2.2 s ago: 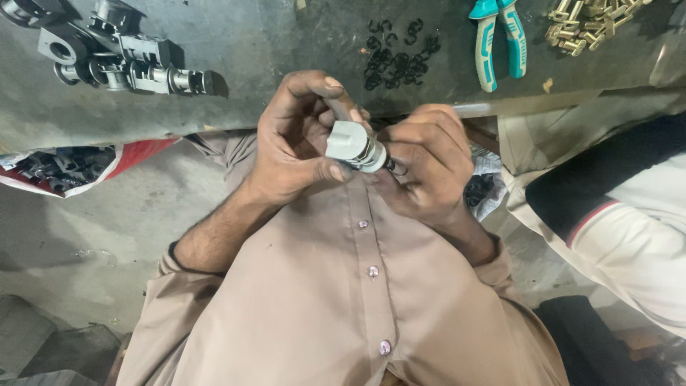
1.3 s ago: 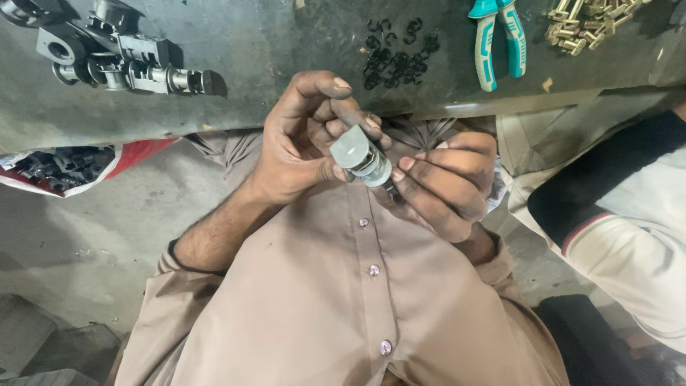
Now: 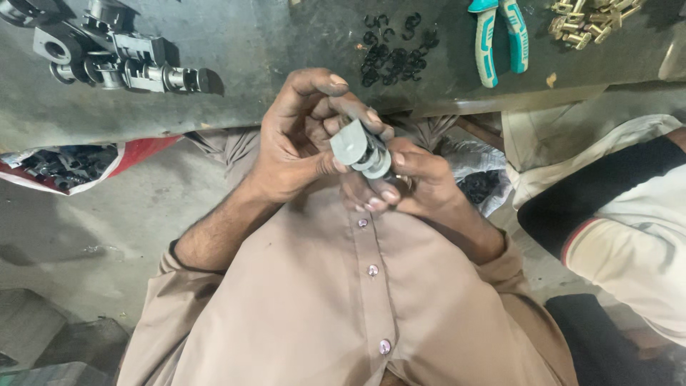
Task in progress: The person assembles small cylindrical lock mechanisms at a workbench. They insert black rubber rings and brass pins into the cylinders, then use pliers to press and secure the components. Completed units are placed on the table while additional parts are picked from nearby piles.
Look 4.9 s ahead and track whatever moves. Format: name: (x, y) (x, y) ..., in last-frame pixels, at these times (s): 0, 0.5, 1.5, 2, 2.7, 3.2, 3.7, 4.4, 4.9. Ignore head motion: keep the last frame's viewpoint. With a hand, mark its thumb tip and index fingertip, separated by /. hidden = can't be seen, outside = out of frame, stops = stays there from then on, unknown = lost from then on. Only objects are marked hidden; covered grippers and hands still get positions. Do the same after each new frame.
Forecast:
grey lock assembly with black key: (361, 150) (363, 146) (375, 132) hidden hidden hidden hidden hidden hidden
left hand: (342, 165)/(337, 91) (341, 162)/(338, 77) (361, 148)/(333, 81) (312, 68)/(306, 51) (311, 49)/(315, 37) (302, 17)/(304, 3) (299, 36)/(296, 22) (301, 58)/(296, 35) (310, 55)/(306, 36)
right hand: (400, 165)/(380, 191) (403, 154)/(373, 169) (376, 147)/(410, 103) unknown

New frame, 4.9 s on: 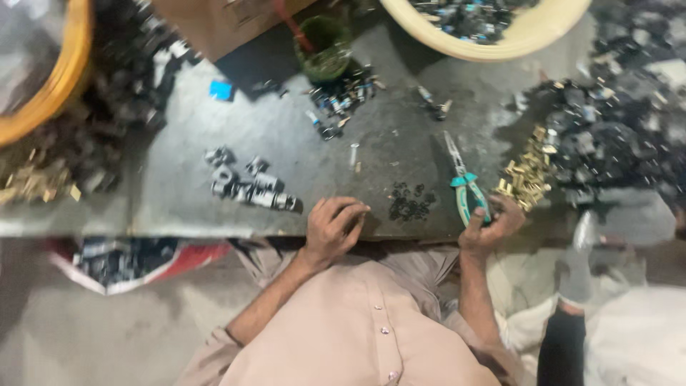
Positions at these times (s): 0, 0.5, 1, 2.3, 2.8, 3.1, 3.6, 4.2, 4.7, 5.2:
grey metal lock housing: (220, 157) (245, 162) (268, 167) (370, 224) (338, 204) (351, 216) (349, 212) (357, 219) (388, 229) (382, 229)
brass lock pin: hidden hidden hidden hidden hidden hidden hidden hidden (419, 241) (398, 228)
left hand: (360, 218)/(362, 208) (267, 167)/(239, 141) (293, 155)/(282, 159) (366, 230)/(368, 206) (325, 202)/(343, 195) (338, 206)/(361, 199) (340, 204)/(364, 194) (340, 209)/(368, 194) (377, 221)/(398, 210) (379, 228)/(392, 213)
right hand: (480, 201)/(495, 192) (487, 207)/(495, 202) (490, 202)/(499, 195) (461, 199)/(480, 188) (451, 203)/(474, 179) (509, 199)/(525, 192) (522, 186)/(516, 171) (515, 183)/(517, 168) (417, 248)/(430, 232) (395, 238)/(406, 223)

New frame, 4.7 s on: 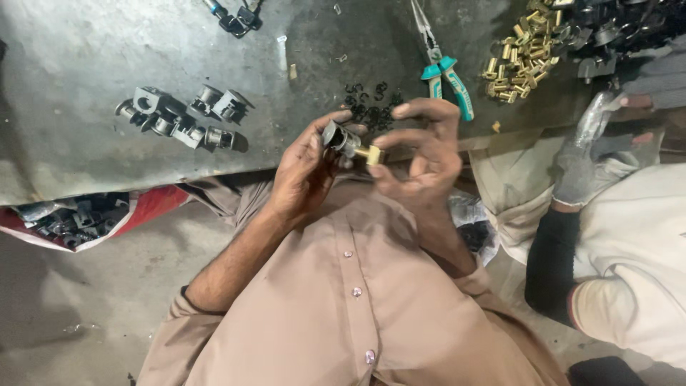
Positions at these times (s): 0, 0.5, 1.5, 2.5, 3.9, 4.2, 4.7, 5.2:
grey metal lock housing: (341, 139) (331, 141) (301, 116) (272, 106) (316, 143) (330, 166) (311, 176) (309, 162)
brass lock pin: (369, 154) (339, 142) hidden (265, 103) (305, 139) hidden hidden hidden
lock cylinder with black key: hidden hidden hidden hidden (342, 156) (359, 172) (327, 194) (318, 187)
left hand: (309, 136)/(345, 115) (315, 144)/(337, 120) (276, 112)/(301, 89) (236, 96)/(281, 66) (282, 148)/(319, 119) (305, 176)/(331, 141) (286, 179)/(309, 150) (279, 158)/(305, 147)
right hand: (366, 163)/(382, 140) (337, 155)/(347, 133) (335, 185)/(340, 174) unknown

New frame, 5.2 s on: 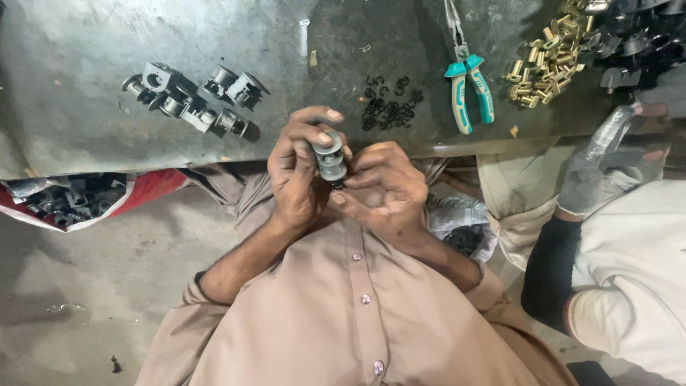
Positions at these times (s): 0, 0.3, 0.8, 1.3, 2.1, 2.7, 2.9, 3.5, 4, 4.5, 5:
grey metal lock housing: (329, 155) (310, 156) (284, 141) (282, 138) (284, 136) (282, 135) (282, 135) (282, 136) (302, 150) (314, 161) (302, 162)
lock cylinder with black key: (337, 182) (314, 183) (279, 162) (279, 159) (279, 158) (279, 157) (279, 157) (280, 158) (293, 174) (304, 184) (299, 185)
small black retaining ring: hidden hidden hidden hidden hidden (383, 127) (384, 131) (376, 139) (355, 145) (332, 156) (313, 158)
left hand: (300, 149)/(326, 139) (260, 148)/(307, 139) (236, 126)/(288, 128) (235, 128)/(289, 124) (236, 125)/(291, 122) (236, 125)/(291, 122) (236, 124)/(291, 121) (234, 126)/(289, 122) (247, 134)/(309, 138) (259, 144)/(324, 150) (245, 154)/(309, 147)
right hand: (333, 194)/(352, 184) (313, 195)/(328, 182) (376, 144)/(383, 133) (374, 119)/(373, 102) (387, 110)/(385, 96) (392, 125)/(388, 117) (392, 132)/(393, 123) (380, 141)/(382, 133) (362, 148)/(367, 140) (326, 170)/(335, 162) (322, 192)/(320, 166)

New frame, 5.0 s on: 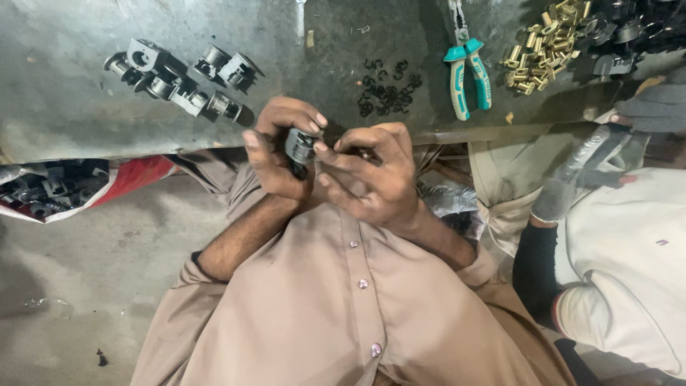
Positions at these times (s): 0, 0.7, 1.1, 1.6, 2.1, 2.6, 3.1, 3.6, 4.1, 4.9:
grey metal lock housing: (301, 145) (287, 123) (292, 138) (291, 164) (298, 166) (311, 182) (346, 191) (287, 143) (339, 150) (375, 167)
teal-handled needle-nose pliers: (464, 50) (466, 57) (395, 169) (381, 168) (387, 172) (398, 183) (406, 207) (461, 58) (460, 51) (460, 51)
lock cylinder with black key: (298, 168) (281, 149) (281, 163) (279, 185) (286, 185) (296, 199) (330, 201) (276, 167) (341, 176) (397, 179)
left hand: (243, 135)/(308, 130) (220, 101)/(290, 107) (215, 106)/(299, 126) (213, 131)/(307, 157) (222, 133)/(316, 163) (260, 162)/(335, 181) (321, 199)/(374, 177) (211, 132)/(298, 125) (306, 154)/(351, 128) (362, 178)/(377, 139)
right hand: (322, 176)/(321, 149) (459, 88)/(471, 77) (415, 187)/(389, 170) (387, 201)/(382, 179) (397, 205)/(388, 174) (405, 215)/(404, 160) (406, 235)/(376, 185) (444, 88)/(477, 49) (344, 185)/(361, 159) (399, 185)/(388, 169)

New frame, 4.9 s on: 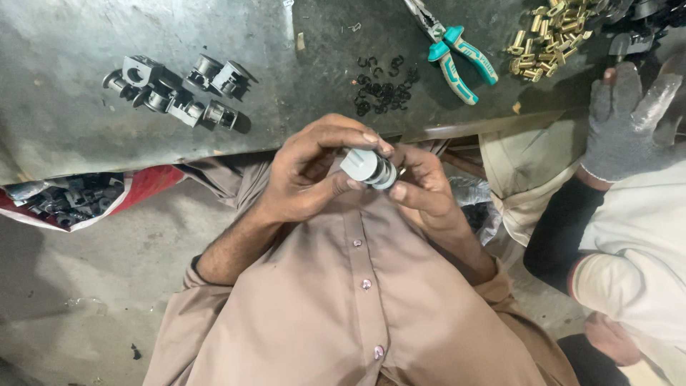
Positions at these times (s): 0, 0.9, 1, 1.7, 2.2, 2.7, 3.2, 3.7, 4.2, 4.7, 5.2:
grey metal lock housing: (369, 168) (358, 171) (354, 170) (339, 136) (333, 154) (321, 153) (329, 137) (313, 92) (328, 68) (323, 106) (326, 126)
teal-handled needle-nose pliers: (446, 44) (446, 44) (447, 44) (434, 145) (454, 172) (409, 196) (406, 202) (429, 133) (445, 115) (465, 120) (479, 143)
brass lock pin: hidden (357, 170) (353, 169) (336, 131) (333, 151) (319, 145) (328, 130) (329, 103) (330, 53) (325, 99) (328, 119)
lock cylinder with black key: (392, 180) (378, 197) (375, 196) (343, 171) (339, 188) (326, 178) (332, 160) (317, 117) (328, 113) (317, 151) (315, 166)
left hand: (354, 181)/(368, 141) (342, 185)/(362, 140) (339, 184)/(359, 138) (319, 143)/(341, 107) (313, 161)/(337, 121) (308, 156)/(319, 126) (316, 147)/(326, 121) (300, 89)/(309, 66) (300, 66)/(328, 22) (292, 105)/(328, 69) (301, 123)/(338, 95)
right hand: (395, 186)/(385, 169) (444, 88)/(467, 72) (445, 81)/(466, 66) (417, 179)/(414, 153) (431, 181)/(453, 152) (389, 206)/(400, 188) (390, 212)/(395, 198) (409, 158)/(414, 128) (421, 141)/(449, 109) (442, 134)/(483, 107) (499, 144)/(529, 130)

